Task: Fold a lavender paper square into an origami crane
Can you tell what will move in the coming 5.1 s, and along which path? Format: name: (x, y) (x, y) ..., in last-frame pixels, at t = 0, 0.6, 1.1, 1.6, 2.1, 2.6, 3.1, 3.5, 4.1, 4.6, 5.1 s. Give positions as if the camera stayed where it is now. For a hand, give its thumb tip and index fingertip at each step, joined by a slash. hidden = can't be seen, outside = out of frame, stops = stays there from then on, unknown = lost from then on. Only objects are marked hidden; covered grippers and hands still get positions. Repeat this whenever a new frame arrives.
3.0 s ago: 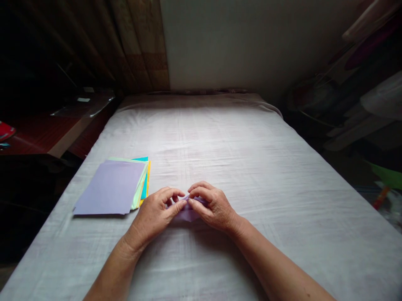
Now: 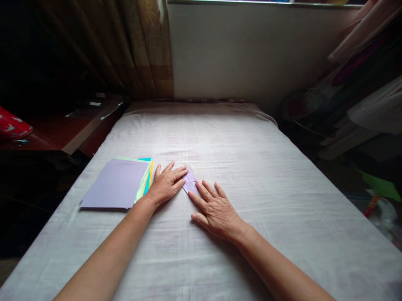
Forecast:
folded lavender origami paper: (190, 182) (192, 184) (190, 184) (199, 182) (198, 187) (195, 193) stops
left hand: (184, 180)/(189, 171) (190, 173)/(191, 164) (185, 174)/(191, 169) (187, 184)/(191, 176) (187, 188)/(191, 186) (187, 198)/(192, 196) (189, 198)/(189, 199) (190, 195)/(188, 198) stops
right hand: (191, 216)/(188, 193) (198, 227)/(192, 205) (191, 206)/(191, 184) (213, 190)/(204, 178) (209, 191)/(202, 186) (202, 198)/(200, 195) (199, 197)/(199, 201) (199, 194)/(200, 198) stops

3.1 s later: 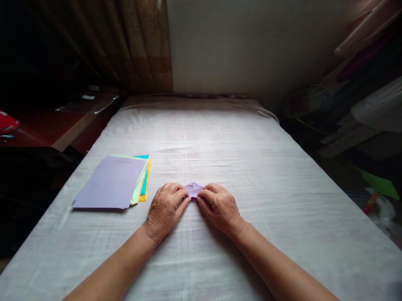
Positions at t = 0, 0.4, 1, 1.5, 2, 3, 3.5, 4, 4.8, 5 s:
left hand: (189, 197)/(188, 198) (189, 194)/(187, 197) (190, 194)/(187, 198) (190, 193)/(186, 197) (190, 194)/(186, 196) (182, 194)/(187, 193) (193, 205)/(195, 196) (194, 208)/(194, 193) (193, 203)/(194, 201) (192, 201)/(193, 201)
right hand: (198, 196)/(199, 200) (198, 193)/(200, 197) (197, 194)/(196, 197) (197, 193)/(199, 197) (197, 192)/(199, 196) (206, 193)/(202, 197) (207, 196)/(204, 197) (207, 198)/(202, 196) (198, 198)/(195, 198) (197, 196)/(197, 197)

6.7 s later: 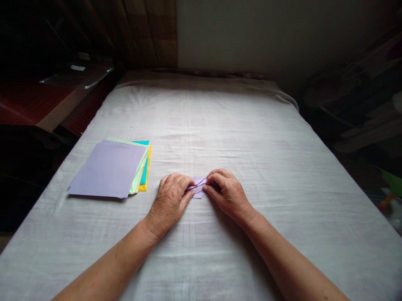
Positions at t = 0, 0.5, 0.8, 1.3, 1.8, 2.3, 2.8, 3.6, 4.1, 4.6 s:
left hand: (193, 190)/(194, 188) (192, 194)/(199, 189) (194, 198)/(198, 192) (195, 195)/(195, 191) (193, 194)/(194, 188) (185, 188)/(188, 183) (194, 199)/(200, 191) (189, 199)/(192, 194) (190, 196)/(191, 194) (189, 190)/(187, 194)
right hand: (206, 185)/(208, 187) (205, 189)/(199, 183) (202, 193)/(197, 186) (203, 197)/(197, 185) (203, 189)/(200, 187) (203, 186)/(200, 185) (203, 182)/(202, 181) (201, 196)/(197, 192) (200, 195)/(197, 195) (200, 188)/(201, 192)

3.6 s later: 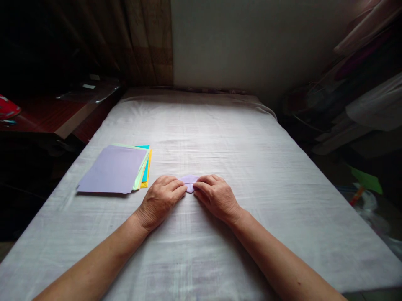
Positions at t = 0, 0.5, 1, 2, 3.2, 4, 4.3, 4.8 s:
left hand: (185, 192)/(188, 189) (186, 190)/(187, 189) (185, 185)/(184, 188) (184, 184)/(181, 188) (186, 195)/(189, 187) (192, 191)/(195, 186) (195, 194)/(195, 189) (191, 188)/(192, 190)
right hand: (196, 190)/(193, 187) (194, 189)/(193, 190) (195, 184)/(196, 187) (196, 183)/(196, 185) (202, 187)/(201, 188) (201, 188)/(195, 184) (200, 190)/(195, 186) (199, 186)/(198, 188)

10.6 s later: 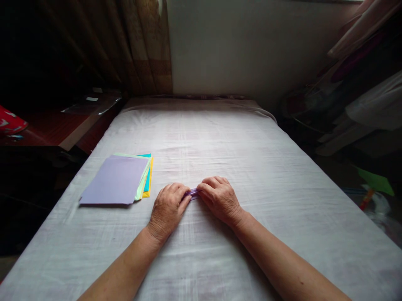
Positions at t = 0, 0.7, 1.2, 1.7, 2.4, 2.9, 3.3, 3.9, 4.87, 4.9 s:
left hand: (189, 196)/(190, 194) (188, 196)/(190, 196) (190, 198)/(193, 196) (193, 196)/(195, 195) (188, 197)/(191, 198) (191, 196)/(193, 191) (191, 194)/(193, 194) (195, 193)/(193, 194) (186, 207)/(192, 197) (186, 207)/(191, 196)
right hand: (198, 190)/(198, 190) (200, 190)/(199, 193) (200, 193)/(198, 194) (201, 194)/(198, 194) (204, 191)/(198, 190) (203, 185)/(199, 186) (203, 194)/(201, 188) (201, 193)/(201, 192) (205, 199)/(198, 195) (205, 199)/(198, 195)

